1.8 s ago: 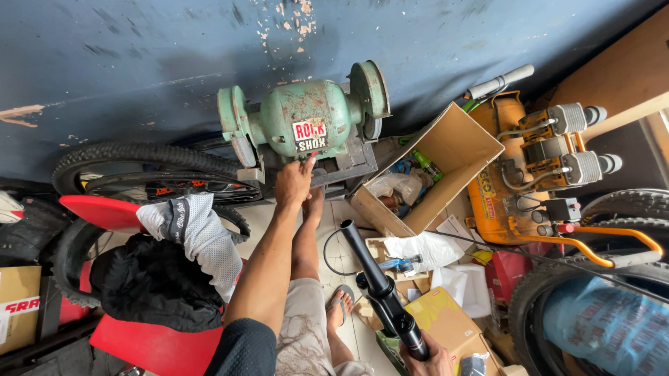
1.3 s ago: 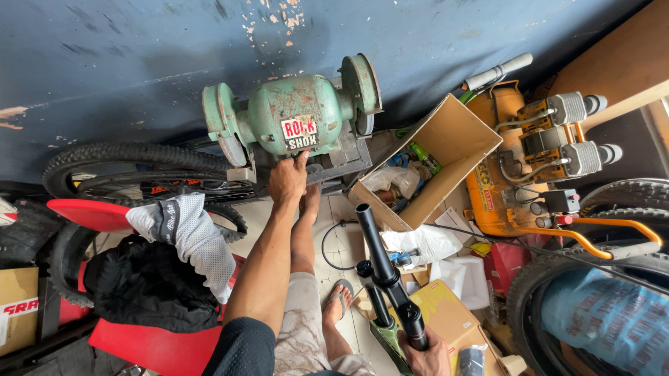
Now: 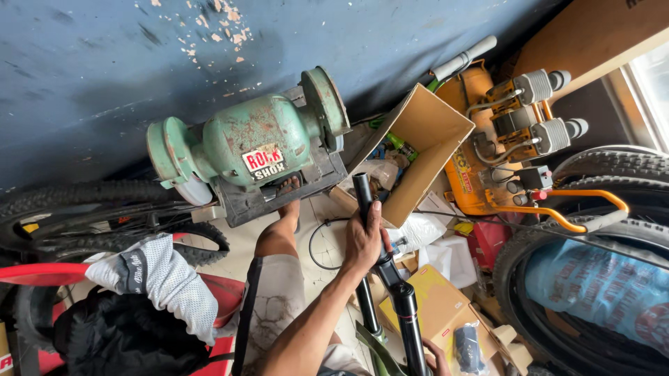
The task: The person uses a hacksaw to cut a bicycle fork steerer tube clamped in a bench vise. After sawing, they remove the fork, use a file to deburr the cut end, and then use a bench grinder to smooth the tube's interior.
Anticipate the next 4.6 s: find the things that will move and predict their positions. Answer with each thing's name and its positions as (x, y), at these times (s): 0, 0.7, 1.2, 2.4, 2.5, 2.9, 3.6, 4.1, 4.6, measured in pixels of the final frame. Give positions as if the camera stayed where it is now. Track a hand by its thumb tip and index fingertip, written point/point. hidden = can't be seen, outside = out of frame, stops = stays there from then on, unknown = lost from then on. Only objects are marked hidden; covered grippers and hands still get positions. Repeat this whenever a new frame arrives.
black and green bicycle suspension fork: (392, 280) (390, 272) (389, 277) (383, 269) stops
left hand: (380, 204)/(383, 221) (365, 192)/(377, 195) (360, 183)/(375, 195) stops
right hand: (404, 362)/(418, 338) (406, 362)/(419, 337) (405, 363)/(418, 338) (392, 360)/(403, 334) (393, 360)/(403, 333) (394, 357)/(401, 328) (391, 355)/(397, 327) (390, 356)/(396, 326) (393, 360)/(400, 329)

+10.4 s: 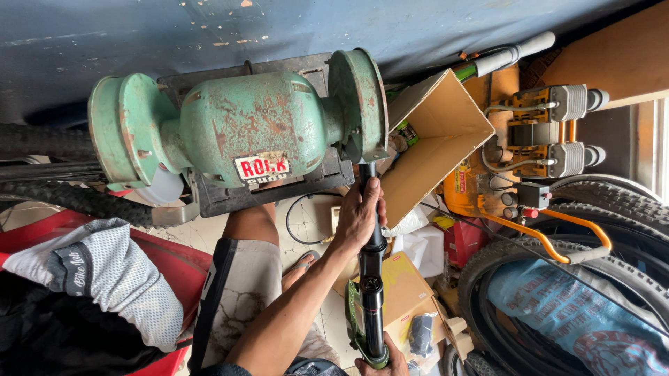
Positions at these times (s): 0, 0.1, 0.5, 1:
black and green bicycle suspension fork: (371, 267) (371, 268) (371, 269) (370, 333)
left hand: (374, 179)/(381, 196) (374, 179)/(381, 195) (375, 181)/(382, 198) (388, 292)/(394, 294)
right hand: (361, 361)/(367, 327) (361, 361)/(368, 327) (361, 363)/(367, 329) outside/(356, 341)

